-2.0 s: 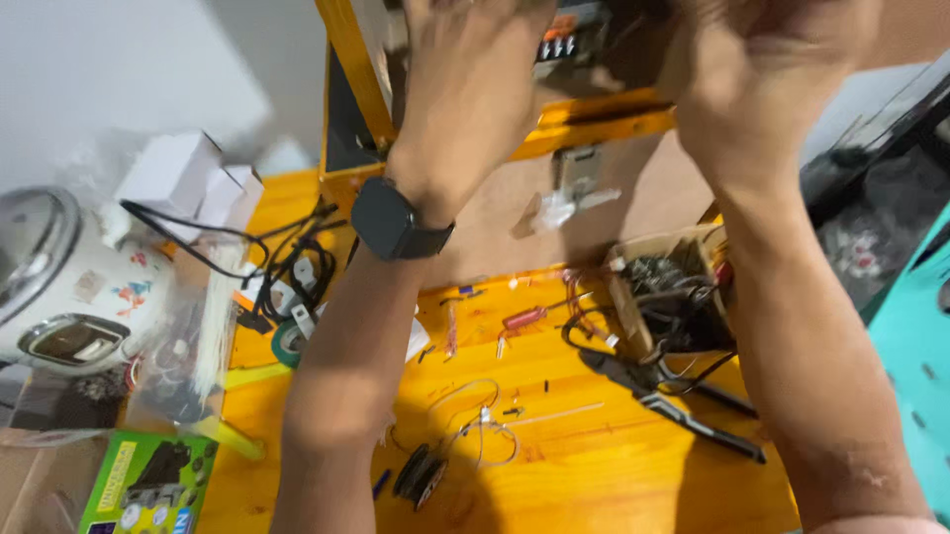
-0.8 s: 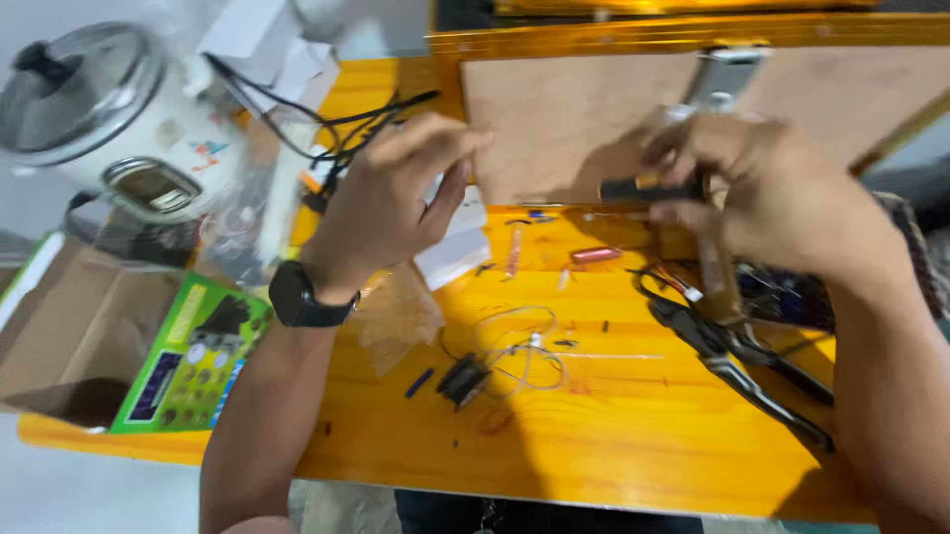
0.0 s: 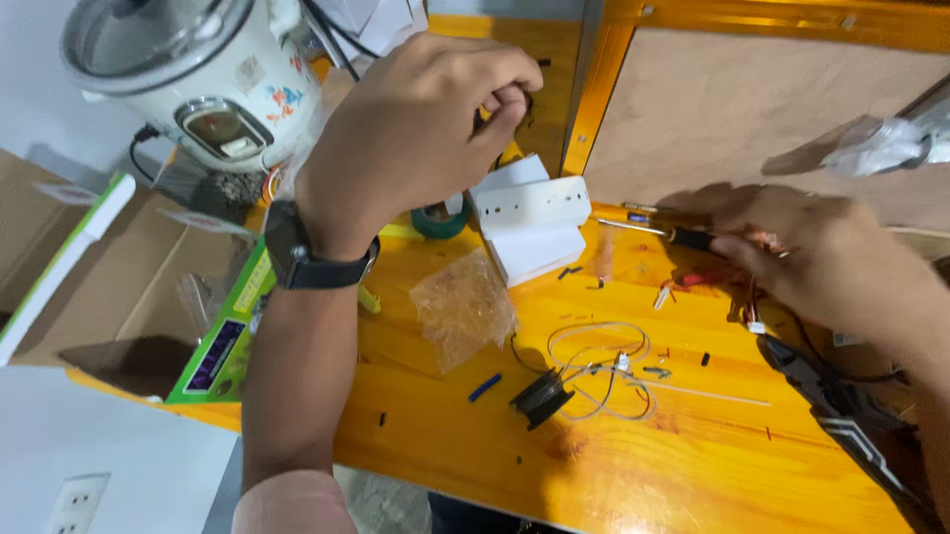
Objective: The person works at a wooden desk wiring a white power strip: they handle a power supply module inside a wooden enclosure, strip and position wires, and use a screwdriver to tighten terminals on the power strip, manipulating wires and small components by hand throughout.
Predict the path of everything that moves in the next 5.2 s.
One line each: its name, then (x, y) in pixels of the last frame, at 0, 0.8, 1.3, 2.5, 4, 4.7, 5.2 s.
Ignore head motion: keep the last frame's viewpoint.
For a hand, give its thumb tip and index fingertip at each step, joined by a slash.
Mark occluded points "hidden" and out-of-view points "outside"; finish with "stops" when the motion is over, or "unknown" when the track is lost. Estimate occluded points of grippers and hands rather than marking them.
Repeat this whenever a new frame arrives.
black and orange screwdriver: (680, 236) (702, 258) (697, 261) (870, 230) (711, 267) (704, 315) (729, 313)
white power strip: (531, 205) (557, 212) (628, 283) (647, 308) (631, 224) (630, 218) (619, 242)
thin looped white wire: (603, 368) (603, 368) (603, 368) (603, 368) (621, 309) (611, 290) (626, 288)
white zip tie: (704, 395) (704, 395) (704, 395) (704, 395) (704, 395) (681, 385) hidden
left hand: (515, 103)/(530, 81) (551, 242)/(550, 211) (629, 309)/(657, 262) (653, 336)/(695, 281) (645, 251)/(669, 185) (646, 251)/(673, 185) (629, 278)/(660, 215)
right hand: (722, 250)/(727, 228) (786, 287)/(777, 250) (724, 295)/(730, 244) (880, 238)/(915, 159) (730, 294)/(732, 244) (726, 310)/(708, 264) (759, 322)/(742, 268)

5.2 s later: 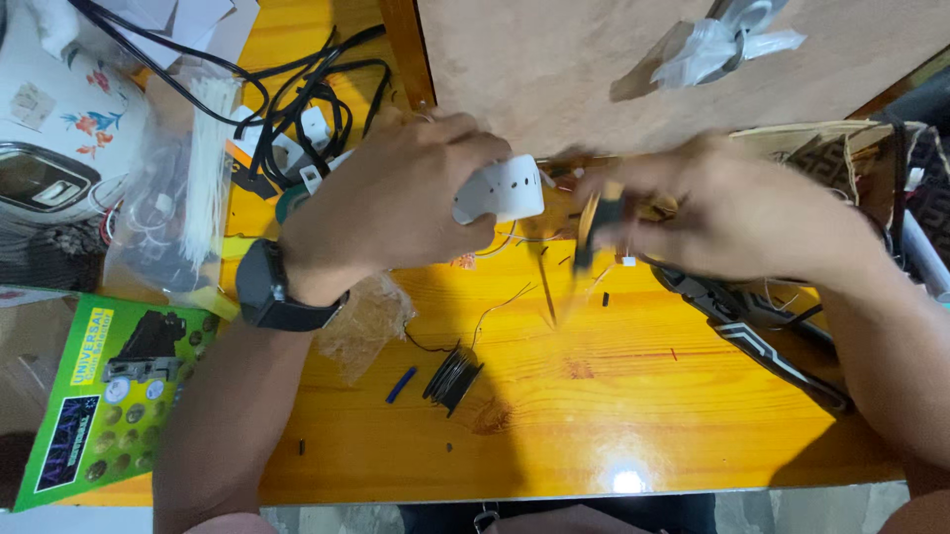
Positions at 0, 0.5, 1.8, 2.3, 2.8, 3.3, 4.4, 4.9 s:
black and orange screwdriver: (589, 237) (632, 162) (714, 91) (644, 165) (640, 165) (632, 164) (624, 178) (631, 172)
white power strip: (491, 193) (500, 200) (557, 253) (564, 246) (567, 246) (565, 241) (579, 244) (579, 246)
left hand: (488, 228)/(502, 155) (494, 232)/(509, 164) (560, 278)/(576, 225) (567, 276)/(581, 247) (566, 275)/(584, 245) (561, 267)/(582, 238) (610, 219)/(615, 212) (609, 217)/(615, 207)
right hand: (616, 239)/(589, 190) (648, 194)/(626, 143) (719, 92)/(763, 1) (663, 181)/(675, 102) (658, 179)/(671, 103) (647, 179)/(662, 106) (643, 191)/(659, 149) (636, 190)/(673, 153)

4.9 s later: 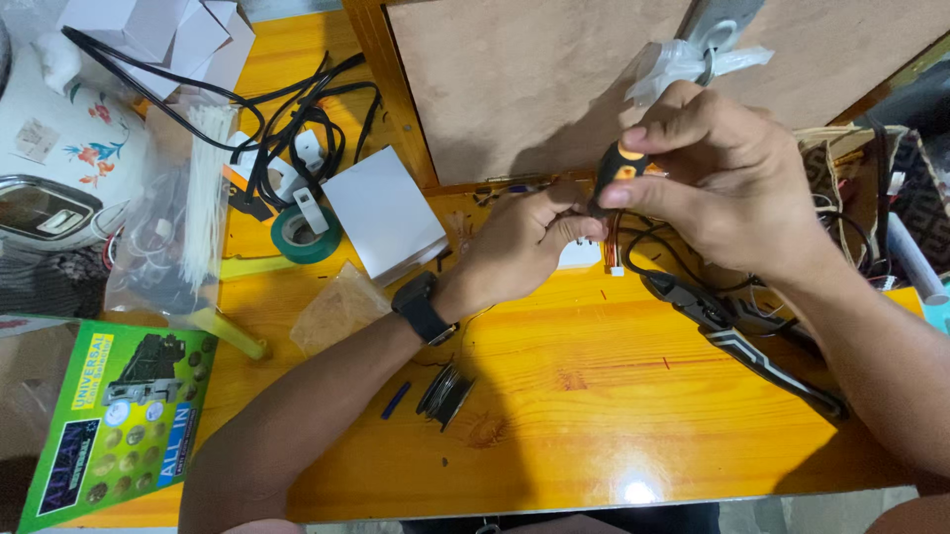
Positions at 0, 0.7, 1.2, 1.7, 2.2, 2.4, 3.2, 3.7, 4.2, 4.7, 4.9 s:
black and orange screwdriver: (612, 181) (612, 192) (599, 186) (604, 184) (599, 194) (595, 194) (606, 189) (618, 175) (615, 177) (616, 173) (617, 184)
white power strip: (567, 254) (568, 253) (565, 254) (558, 272) (559, 286) (555, 280) (564, 245) stops
left hand: (595, 225)/(601, 215) (600, 231)/(590, 223) (593, 225)/(611, 186) (611, 224)/(604, 196) (620, 236)/(610, 185) (580, 297)/(559, 219) (542, 267)/(565, 231) (527, 256)/(560, 242) stops
right hand: (614, 198)/(647, 161) (631, 183)/(651, 164) (622, 190)/(629, 165) (630, 174)/(619, 154) (616, 198)/(628, 173) (607, 196)/(625, 161) (622, 181)/(635, 160) (649, 169)/(646, 134) (641, 173)/(628, 135) (651, 156)/(631, 120) (620, 181)/(622, 151)

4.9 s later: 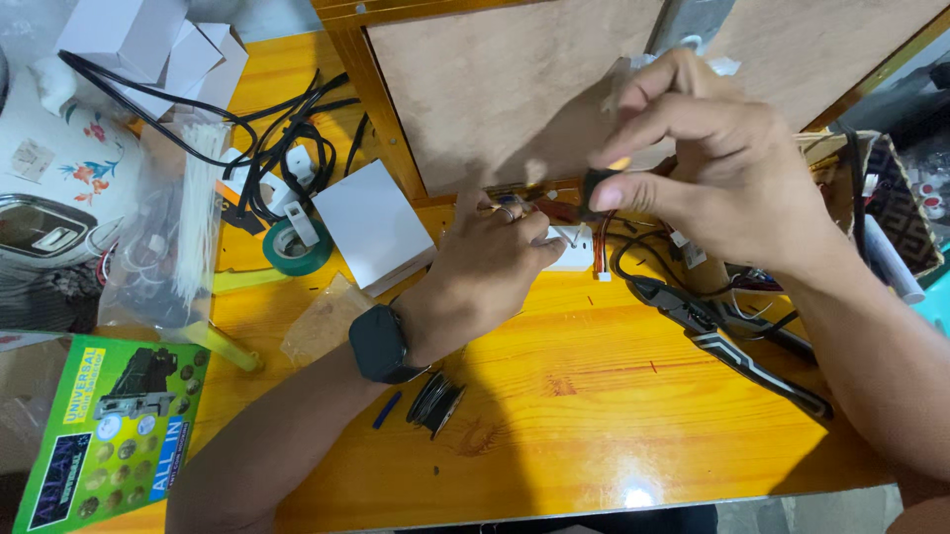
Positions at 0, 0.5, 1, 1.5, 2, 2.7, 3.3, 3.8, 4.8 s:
black and orange screwdriver: (597, 193) (606, 194) (602, 192) (592, 188) (594, 186) (606, 178) (609, 154) (603, 183) (605, 187)
left hand: (519, 258)/(556, 250) (522, 258)/(557, 250) (523, 262)/(557, 245) (520, 263)/(556, 246) (525, 265)/(560, 247) (534, 258)/(559, 231) (532, 226)/(531, 226) (504, 221)/(519, 215) outside
right hand: (600, 190)/(599, 160) (602, 179)/(599, 144) (598, 195)/(596, 157) (609, 182)/(599, 144) (608, 180)/(604, 146) (611, 187)/(613, 139) (644, 149)/(657, 106) (617, 189)/(617, 148) (617, 202)/(606, 145)

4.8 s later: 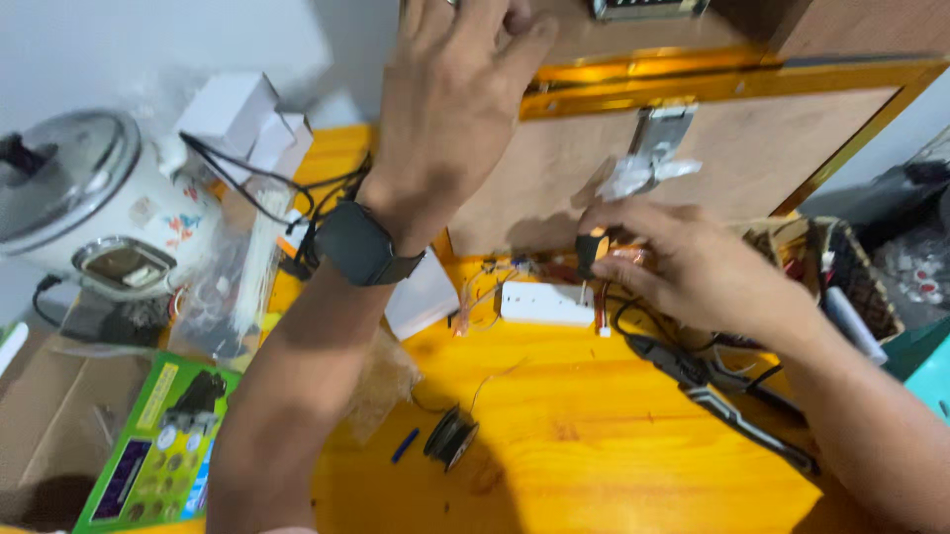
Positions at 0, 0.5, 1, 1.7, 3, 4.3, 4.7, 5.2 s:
black and orange screwdriver: (588, 257) (590, 257) (585, 251) (545, 264) (536, 267) (534, 263) (526, 273) (534, 262)
left hand: (513, 70)/(536, 43) (514, 73)/(543, 51) (526, 306)/(533, 278) (512, 327)/(524, 293) (510, 330)/(518, 318) (490, 341)/(495, 342) (486, 337)/(514, 328) (493, 339)/(519, 328)
right hand: (597, 268)/(588, 226) (600, 268)/(586, 222) (591, 263)/(583, 213) (554, 279)/(555, 230) (543, 283)/(542, 237) (530, 280)/(540, 245) (536, 273)/(535, 250) (541, 264)/(542, 251)

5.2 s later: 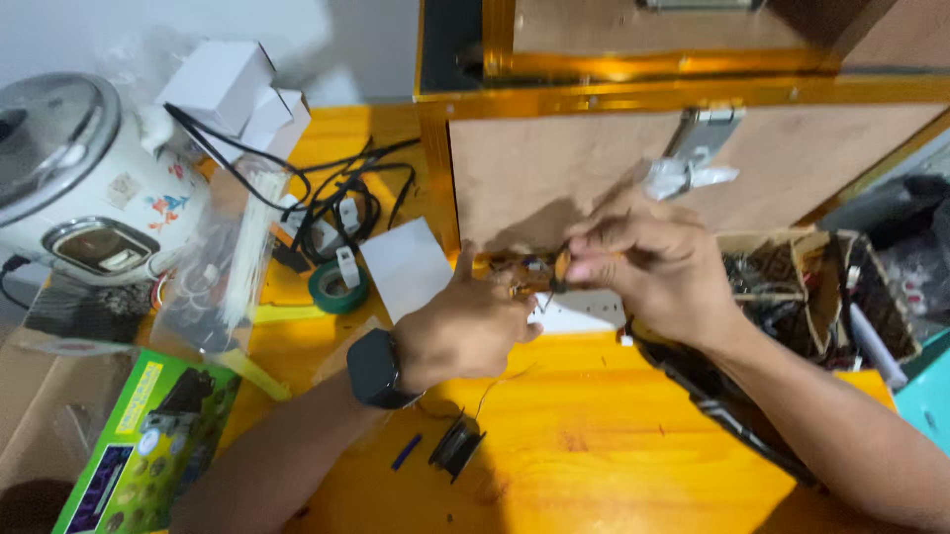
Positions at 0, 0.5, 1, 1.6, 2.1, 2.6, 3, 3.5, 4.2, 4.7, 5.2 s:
left hand: (502, 345)/(528, 334) (498, 350)/(520, 347) (495, 351)/(526, 337) (515, 342)/(525, 336) (506, 340)/(532, 333) (501, 347)/(532, 338) (508, 342)/(534, 337) (502, 342)/(532, 337) (507, 340)/(534, 334) (507, 318)/(529, 307) (526, 313)/(542, 295)
right hand: (569, 275)/(571, 260) (572, 281)/(579, 255) (570, 274)/(573, 248) (576, 269)/(564, 251) (560, 293)/(562, 269) (565, 286)/(561, 257) (553, 293)/(558, 267) (559, 290)/(574, 267) (579, 264)/(556, 237) (577, 267)/(562, 243) (584, 256)/(570, 227)

